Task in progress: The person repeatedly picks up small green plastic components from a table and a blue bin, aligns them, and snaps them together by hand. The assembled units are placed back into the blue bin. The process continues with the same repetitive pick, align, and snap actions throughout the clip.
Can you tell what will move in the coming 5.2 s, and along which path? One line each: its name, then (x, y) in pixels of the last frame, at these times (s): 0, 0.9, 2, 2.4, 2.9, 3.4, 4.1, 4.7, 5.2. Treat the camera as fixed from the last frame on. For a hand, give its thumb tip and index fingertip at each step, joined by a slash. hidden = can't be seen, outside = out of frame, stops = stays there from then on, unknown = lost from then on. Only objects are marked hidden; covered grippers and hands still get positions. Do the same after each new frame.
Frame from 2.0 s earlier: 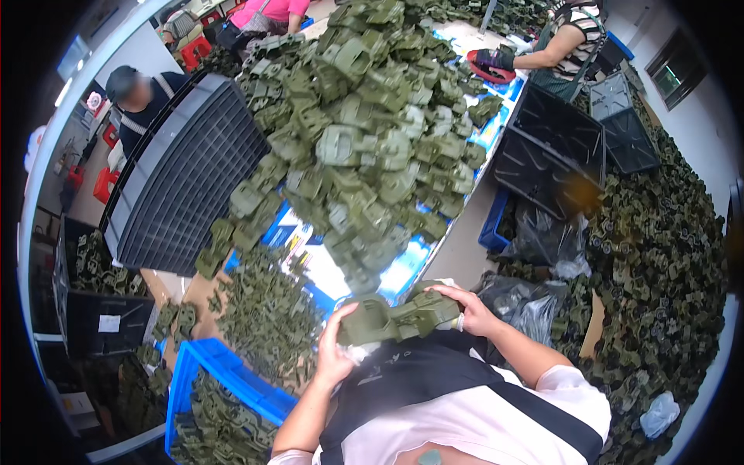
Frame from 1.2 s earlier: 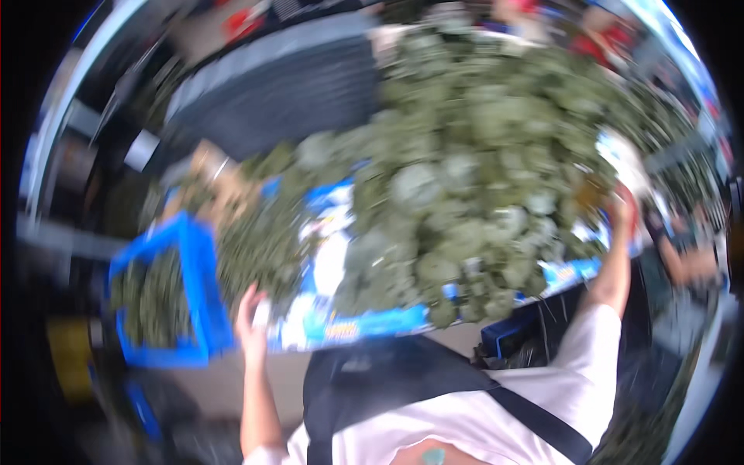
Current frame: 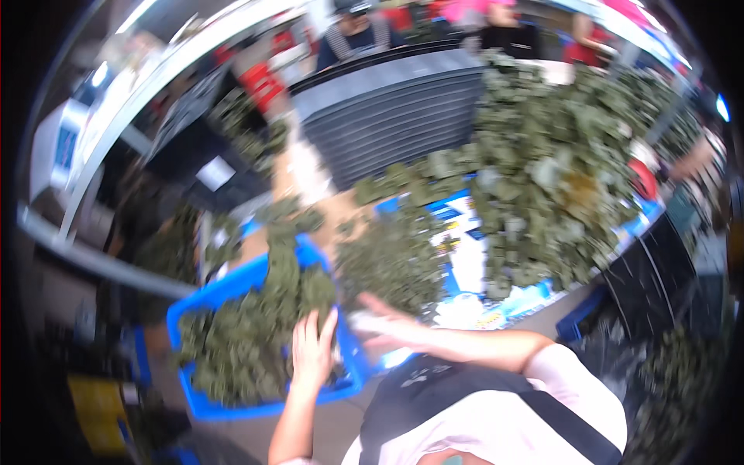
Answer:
green plastic toy chassis: (305, 296) (355, 326) (386, 346) (389, 338) (405, 345) (396, 350) (505, 364) (516, 358) (526, 351)
green plastic toy body shell: (282, 258) (398, 289) (401, 300) stops
green plastic toy vehicle body: hidden hidden hidden hidden (560, 297) (560, 297) (560, 297) (545, 298) (640, 233)
left hand: (325, 345)/(325, 310) (371, 350)/(332, 318) (394, 337)/(396, 320) (392, 337)/(400, 324) (413, 354)/(418, 337) (397, 315)/(408, 317) (508, 380)/(503, 362) (515, 350)/(507, 335) (526, 369)/(523, 340)
right hand: (363, 322)/(361, 300) (417, 318)/(414, 281) (435, 325)/(415, 318) (423, 333)/(421, 325) (444, 350)/(430, 336) (496, 337)/(497, 322) (530, 323)/(534, 317) (524, 302)/(532, 302) (631, 246)/(642, 239)

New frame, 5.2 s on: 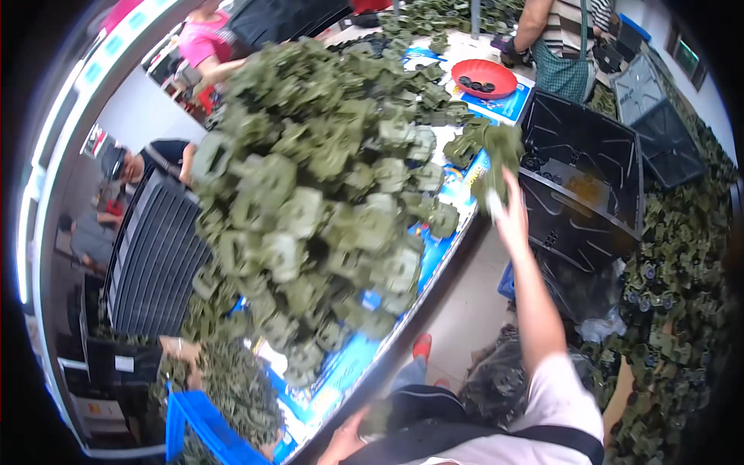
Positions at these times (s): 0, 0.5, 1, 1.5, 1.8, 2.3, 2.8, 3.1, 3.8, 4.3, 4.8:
green plastic toy chassis: (377, 418) outside outside (215, 448) (236, 450) (237, 451) (245, 452) (251, 453) (221, 432) (217, 440) (261, 458)
green plastic toy body shell: (227, 414) (227, 414) (227, 414) (227, 414) (227, 414) (227, 414) (227, 414) (227, 414) (223, 422) (219, 431) (262, 452)
left hand: (383, 439)/(369, 407) outside outside/(212, 462) (197, 446)/(215, 436) (221, 432)/(238, 428) (222, 432)/(236, 429) (229, 436)/(240, 429) (236, 440)/(245, 432) (223, 430)/(210, 419) (214, 437)/(211, 422) (259, 462)/(243, 433)
right hand: (489, 196)/(507, 170) (313, 371)/(300, 362) (293, 330)/(288, 321) (257, 364)/(247, 356) (253, 458)/(245, 457) (255, 458)/(249, 456) (267, 460)/(262, 460) outside/(272, 464) (239, 445)/(221, 413) (234, 447)/(237, 427) (270, 454)/(255, 434)

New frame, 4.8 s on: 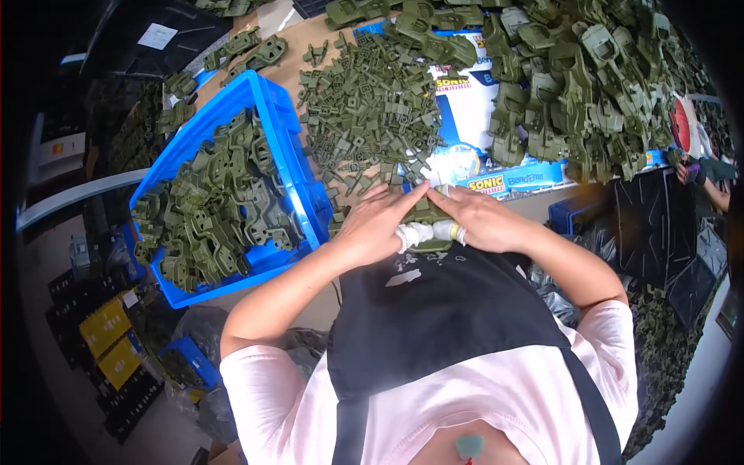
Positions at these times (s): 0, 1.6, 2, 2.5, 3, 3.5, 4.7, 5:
green plastic toy chassis: (423, 228) (413, 190) (492, 208) (620, 213) hidden hidden hidden hidden
green plastic toy body shell: (425, 219) (448, 188) (524, 213) (642, 211) hidden hidden hidden hidden
green plastic toy chassis: hidden hidden hidden hidden hidden hidden (321, 188) (304, 200)
green plastic toy body shell: hidden hidden hidden hidden hidden hidden (375, 159) (348, 156)
left hand: (410, 233)/(426, 181) (415, 204)/(369, 123) (439, 236)/(429, 121) (602, 214)/(607, 139) (344, 154)/(311, 129) (275, 162)/(251, 147) (346, 228)/(302, 172) (270, 225)/(311, 177)
right hand: (450, 226)/(431, 189) (450, 200)/(461, 125) (516, 247)/(554, 188) (628, 241)/(640, 215) (663, 149)/(669, 139) (657, 135)/(661, 124) (400, 203)/(372, 161) (418, 115)/(414, 97)

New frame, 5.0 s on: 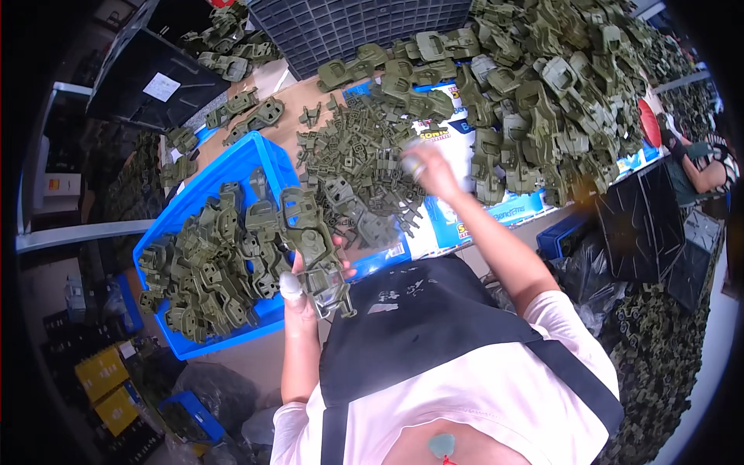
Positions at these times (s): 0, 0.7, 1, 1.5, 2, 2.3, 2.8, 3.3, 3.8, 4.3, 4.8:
green plastic toy chassis: (316, 250) (358, 261) (358, 272) (365, 288) (330, 249) (350, 256) (376, 266) (377, 267) (290, 244) (344, 235) (371, 241)
green plastic toy body shell: (356, 212) (356, 212) (356, 212) (356, 212) (356, 212) (356, 212) (356, 212) (356, 212) (353, 206) (356, 221) (373, 229)
left hand: (288, 273)/(319, 229) (369, 251)/(370, 224) (368, 262)/(370, 237) (382, 286)/(382, 265) (318, 227)/(333, 218) (334, 231)/(357, 231) (377, 226)/(388, 224) (380, 236)/(382, 227) (278, 238)/(275, 219) (365, 226)/(329, 198) (374, 249)/(305, 206)
right hand: (408, 168)/(403, 152) (392, 219)/(395, 212) (399, 252)/(389, 239) (409, 260)/(386, 252) (438, 159)/(416, 148) (431, 177)/(423, 167) (417, 277)/(397, 276) (417, 285)/(397, 287) (377, 248)/(359, 206) (385, 263)/(372, 211) (416, 253)/(407, 210)

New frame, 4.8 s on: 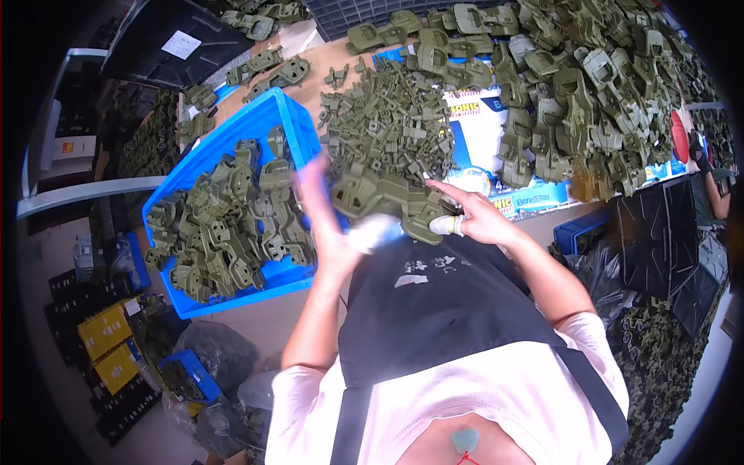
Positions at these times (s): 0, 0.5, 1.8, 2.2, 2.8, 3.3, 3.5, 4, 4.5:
green plastic toy chassis: (389, 209) (429, 244) (400, 253) (401, 212) (419, 211) (471, 30) hidden hidden hidden
green plastic toy body shell: (393, 198) (430, 234) (399, 243) (403, 199) (423, 201) (470, 22) hidden hidden hidden
left hand: (394, 217)/(322, 165) (407, 251)/(429, 207) (395, 266)/(384, 221) (404, 227)/(362, 167) (399, 245)/(360, 165) (350, 169)/(290, 125) (278, 227)/(255, 211) (250, 202)/(229, 189) (266, 180)/(237, 156)
right hand: (435, 227)/(430, 181) (455, 243)/(439, 208) (413, 251)/(373, 215) (423, 211)/(423, 139) (465, 228)/(464, 169) (510, 45)/(513, 16) (542, 26)/outside (535, 13)/outside (390, 186)/(392, 118)

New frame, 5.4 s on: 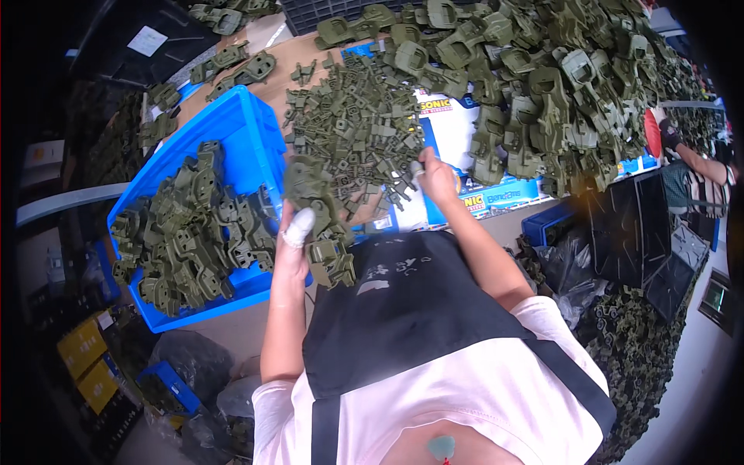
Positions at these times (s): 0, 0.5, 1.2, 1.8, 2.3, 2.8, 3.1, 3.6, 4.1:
green plastic toy chassis: (319, 223) (346, 241) (344, 243) (326, 219) (358, 232) (340, 227) (242, 232) (315, 213) (320, 210)
green plastic toy body shell: (279, 176) (315, 197) (315, 197) (315, 197) (315, 197) (324, 198) (327, 199) (355, 185) (345, 186)
left hand: (306, 211)/(311, 191) (360, 239)/(364, 200) (352, 224)/(351, 198) (309, 192)/(327, 187) (353, 194)/(369, 187) (325, 204)/(329, 191) (209, 229)/(229, 209) (338, 213)/(296, 185) (333, 214)/(310, 190)
right hand: (412, 166)/(424, 156) (399, 217)/(388, 206) (396, 212)/(380, 203) (415, 180)/(414, 169) (397, 248)/(381, 246) (377, 254)/(363, 246) (348, 236)/(343, 204) (387, 202)/(385, 182) (372, 216)/(374, 185)

